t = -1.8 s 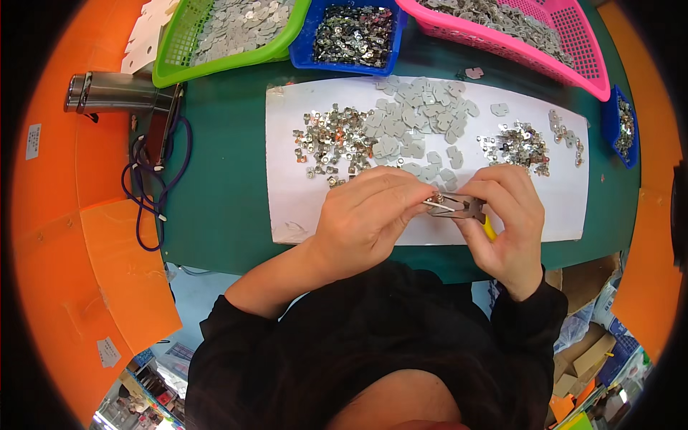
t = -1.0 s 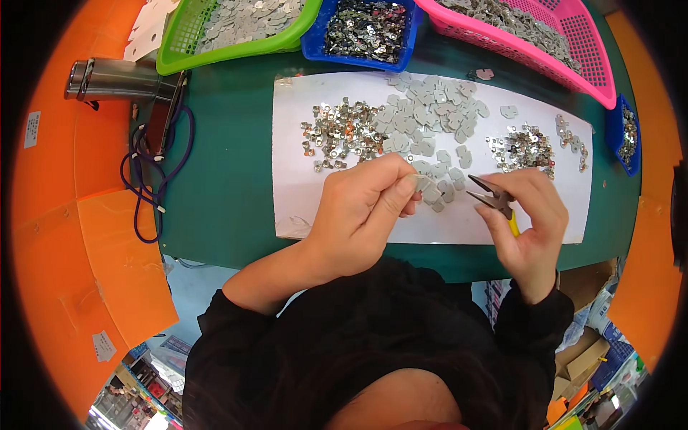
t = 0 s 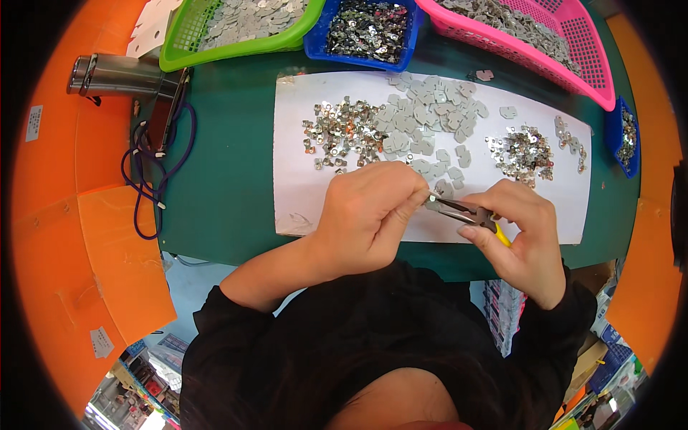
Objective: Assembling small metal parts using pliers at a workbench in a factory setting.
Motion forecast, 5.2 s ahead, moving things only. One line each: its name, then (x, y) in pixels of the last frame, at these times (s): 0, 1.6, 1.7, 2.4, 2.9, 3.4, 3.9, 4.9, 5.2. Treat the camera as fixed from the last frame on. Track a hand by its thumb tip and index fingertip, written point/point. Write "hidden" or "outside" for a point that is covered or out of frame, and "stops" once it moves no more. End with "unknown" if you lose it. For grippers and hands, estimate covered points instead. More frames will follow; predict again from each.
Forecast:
yellow-handled needle-nose pliers: (478, 216) (468, 219) (467, 220) (459, 217) (444, 240) (402, 228) (413, 259) (486, 204) (456, 191)
small flat grey plate: (427, 198) (426, 202) (426, 202) (417, 194) (373, 185) (332, 177) (364, 180) (407, 201) (415, 218)
small shiny metal clip: hidden hidden hidden hidden (392, 201) hidden hidden (438, 202) (423, 210)
left hand: (418, 189)/(414, 198) (412, 197)/(413, 203) (412, 198)/(413, 204) (405, 189)/(408, 198) (384, 218)/(389, 225) (313, 173)/(327, 181) (344, 177)/(360, 187) (386, 189)/(403, 197) (398, 209)/(405, 208)
right hand: (468, 229)/(471, 202) (455, 237)/(465, 234) (454, 237)/(466, 234) (446, 229)/(468, 234) (433, 252)/(458, 247) (425, 228)/(399, 202) (426, 243)/(413, 235) (441, 204)/(449, 198) (439, 200)/(432, 208)

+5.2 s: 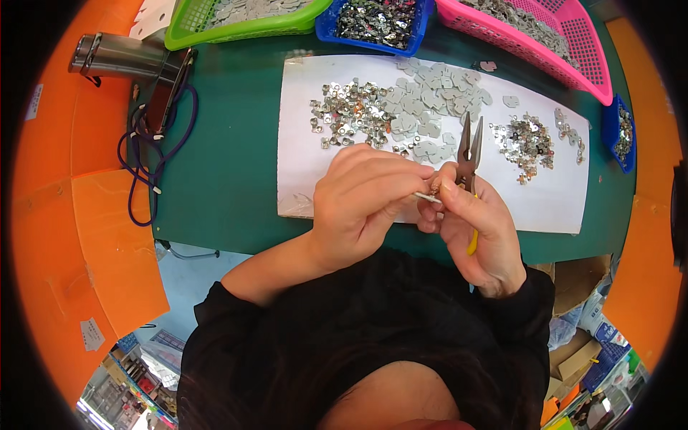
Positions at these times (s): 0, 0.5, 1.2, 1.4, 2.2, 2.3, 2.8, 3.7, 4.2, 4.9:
yellow-handled needle-nose pliers: (467, 170) (467, 201) (457, 218) (463, 208) (464, 205) (464, 205) (457, 222) (454, 209) (461, 205) (446, 200)
small flat grey plate: (427, 197) (412, 197) (404, 208) (410, 210) (410, 213) (411, 212) (409, 198) (407, 197) (412, 185) (401, 174)
small shiny metal clip: (435, 187) (423, 195) (412, 200) (419, 206) (420, 206) (421, 207) (418, 198) hidden hidden hidden
left hand: (409, 187)/(416, 187) (405, 193)/(410, 186) (401, 204)/(412, 182) (402, 207)/(416, 189) (402, 197)/(416, 180) (404, 201)/(420, 186) (403, 190)/(415, 185) (398, 191)/(407, 188) (410, 185)/(412, 183) (402, 178)/(401, 176)
right hand: (452, 178)/(442, 188) (428, 212)/(434, 195) (468, 203)/(458, 176) (483, 193)/(472, 167) (476, 188)/(474, 166) (475, 189)/(472, 169) (446, 241)/(444, 235) (447, 219)/(444, 203) (447, 215)/(459, 204) (428, 210)/(450, 212)

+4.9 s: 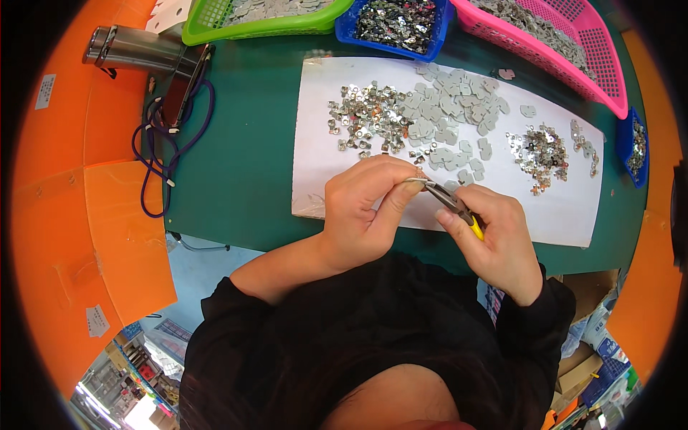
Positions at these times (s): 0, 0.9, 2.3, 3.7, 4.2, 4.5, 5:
yellow-handled needle-nose pliers: (459, 207) (453, 203) (563, 151) (529, 171) (524, 179) (498, 175) (501, 191)
small flat grey plate: hidden hidden hidden (418, 176) (431, 173) (450, 189) (443, 203)
small shiny metal clip: hidden hidden hidden hidden (484, 180) (463, 187) (462, 196)
left hand: (417, 184)/(416, 181) (413, 173)/(424, 178) (412, 174)/(426, 155) (418, 177)/(431, 153) (437, 184)/(446, 149) (440, 201)/(447, 172) (439, 198)/(454, 170)
right hand: (441, 217)/(462, 220) (436, 211)/(458, 219) (559, 151)/(564, 139) (521, 168)/(533, 160) (488, 185)/(493, 177) (471, 186)/(463, 177) (470, 195)/(468, 189)

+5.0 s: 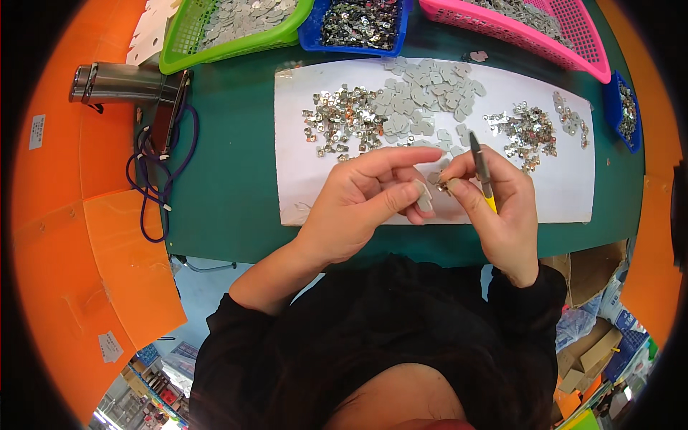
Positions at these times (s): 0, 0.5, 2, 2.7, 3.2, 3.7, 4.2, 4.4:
yellow-handled needle-nose pliers: (483, 174) (465, 184) (462, 193) (456, 202) (460, 181) (461, 193) (476, 208) (476, 206)
small flat grey plate: (424, 196) (427, 196) (412, 190) (413, 193) (412, 176) (412, 180) (420, 195) (421, 200)
small shiny metal clip: (443, 186) (428, 180) (418, 184) (418, 193) hidden hidden hidden hidden
left hand: (418, 192)/(431, 161) (419, 199)/(425, 148) (395, 189)/(411, 170) (401, 197)/(405, 186) (408, 179)/(416, 178) (408, 178)/(418, 185) (412, 189)/(414, 187) (411, 196)/(414, 196)
right hand: (450, 184)/(448, 178) (445, 188)/(447, 176) (470, 203)/(462, 163) (456, 208)/(450, 178) (477, 190)/(462, 147) (498, 198)/(475, 156) (465, 223)/(471, 200) (471, 222)/(474, 199)

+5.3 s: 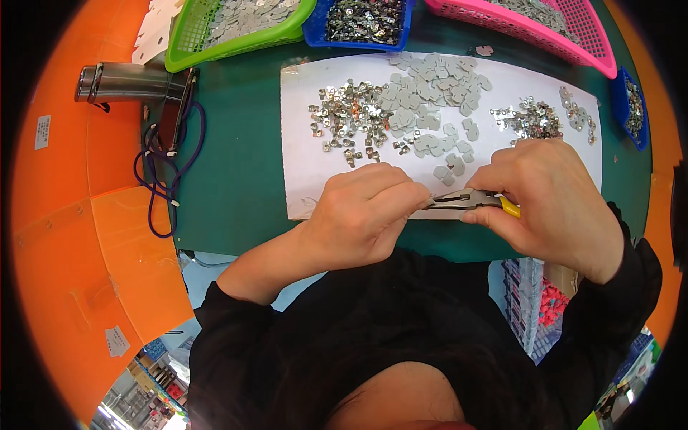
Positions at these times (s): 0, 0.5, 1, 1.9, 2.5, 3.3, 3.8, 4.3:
yellow-handled needle-nose pliers: (477, 200) (471, 210) (447, 209) (388, 161) (467, 154) (461, 224) (432, 218) (417, 210)
small flat grey plate: hidden hidden hidden (309, 141) (393, 159) (422, 171) (409, 158) (413, 163)
small shiny metal clip: hidden hidden hidden (351, 157) hidden hidden (408, 179) hidden
left hand: (412, 198)/(423, 197) (413, 206)/(421, 204) (387, 207)/(393, 204) (288, 135)/(304, 152) (368, 145)/(388, 155) (393, 156)/(416, 170) (381, 145)/(411, 158) (394, 157)/(410, 165)
right hand: (481, 217)/(486, 192) (470, 222)/(486, 202) (458, 217)/(463, 198) (403, 169)/(394, 154) (425, 150)/(435, 148) (451, 181)/(447, 180) (430, 192)/(421, 179) (435, 191)/(423, 178)

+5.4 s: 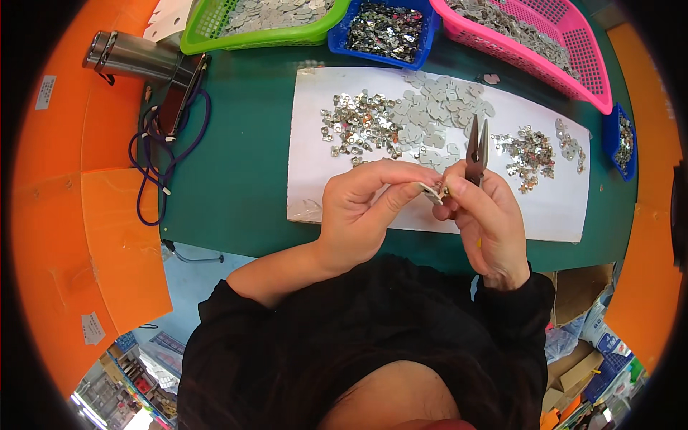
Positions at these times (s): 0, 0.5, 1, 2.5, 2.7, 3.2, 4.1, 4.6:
yellow-handled needle-nose pliers: (475, 168) (465, 170) (471, 189) (436, 200) (437, 200) (443, 200) (425, 214) (420, 202)
small flat grey plate: (430, 193) (423, 195) (412, 182) (387, 193) (388, 195) (397, 183) (397, 179) (390, 171)
small shiny metal clip: (443, 191) (433, 194) (422, 186) (399, 195) (399, 197) (405, 187) hidden hidden
left hand: (415, 186)/(428, 178) (415, 193)/(422, 185) (406, 183)/(414, 178) (382, 194)/(391, 180) (384, 194)/(391, 180) (393, 182)/(398, 179) (391, 183)/(403, 185) (384, 175)/(396, 177)
right hand: (454, 179)/(445, 189) (442, 183)/(435, 192) (428, 198)/(437, 187) (443, 203)/(444, 169) (435, 210)/(444, 170) (442, 209)/(454, 188) (442, 209)/(427, 264) (417, 215)/(432, 238)

